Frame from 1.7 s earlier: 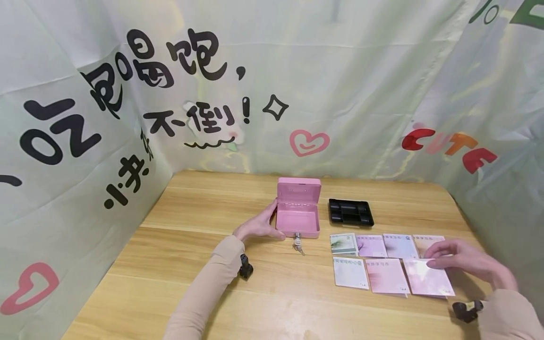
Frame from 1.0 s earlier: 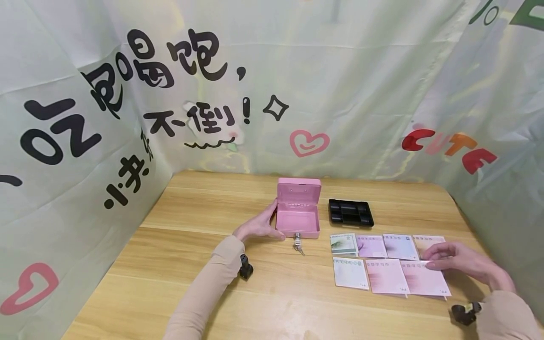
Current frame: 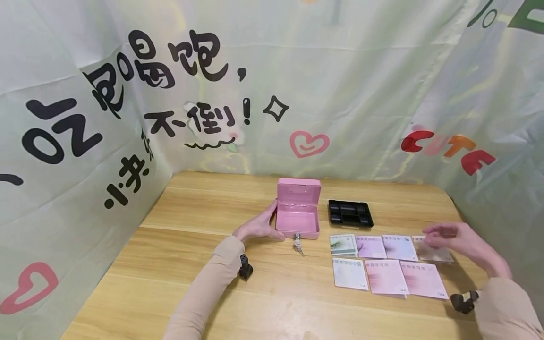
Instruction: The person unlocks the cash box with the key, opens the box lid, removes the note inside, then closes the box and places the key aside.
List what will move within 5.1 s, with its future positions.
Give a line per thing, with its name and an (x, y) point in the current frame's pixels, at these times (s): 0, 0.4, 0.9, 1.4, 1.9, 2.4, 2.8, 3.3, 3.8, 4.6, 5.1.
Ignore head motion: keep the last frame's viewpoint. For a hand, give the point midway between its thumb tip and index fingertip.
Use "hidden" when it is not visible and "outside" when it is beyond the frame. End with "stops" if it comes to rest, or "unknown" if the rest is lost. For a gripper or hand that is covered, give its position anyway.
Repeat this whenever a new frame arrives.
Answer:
black coin tray: (350, 213) (350, 213) (350, 213) (350, 213) (350, 214) (350, 214) (351, 215) (352, 213) (353, 214) (341, 217) (328, 218)
right hand: (434, 239) (414, 221) (382, 204) (359, 207) (352, 214) (352, 218) (352, 218) (353, 215) (354, 216) (341, 221) (328, 221)

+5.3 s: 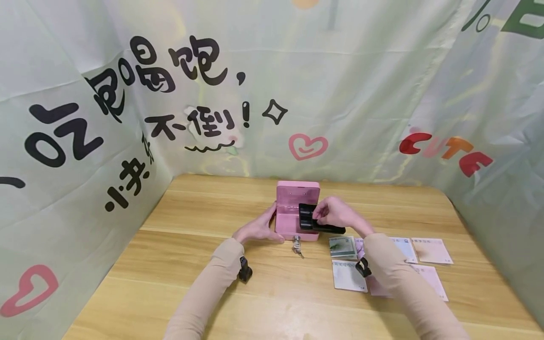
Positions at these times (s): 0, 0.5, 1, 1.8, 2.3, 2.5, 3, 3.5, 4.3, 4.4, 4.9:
black coin tray: (321, 219) (312, 218) (306, 219) (298, 219) stops
right hand: (322, 222) (312, 221) (307, 220) (299, 219) (299, 221) (299, 222) (297, 223) (295, 217) (318, 194) (321, 193) (323, 190)

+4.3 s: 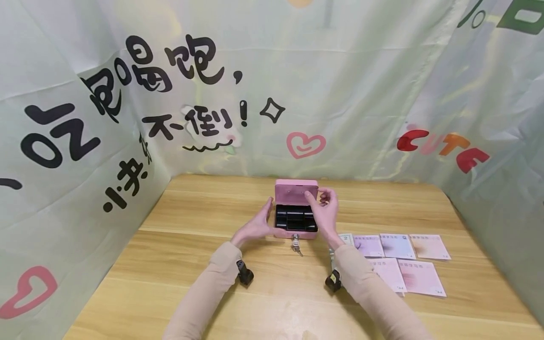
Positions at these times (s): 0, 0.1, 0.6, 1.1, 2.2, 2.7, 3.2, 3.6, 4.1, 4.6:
pink cash box: (296, 216) (296, 216) (295, 216) (296, 216) (296, 219) (295, 219) (296, 219) (296, 220) (291, 221) (286, 222)
left hand: (283, 214) (283, 209) (283, 194) (282, 194) (281, 213) (281, 221) (281, 222) (283, 211) (285, 214) (279, 215)
right hand: (316, 192) (319, 191) (321, 188) (323, 192) (323, 213) (322, 219) (322, 221) (322, 221) (317, 222) (313, 229)

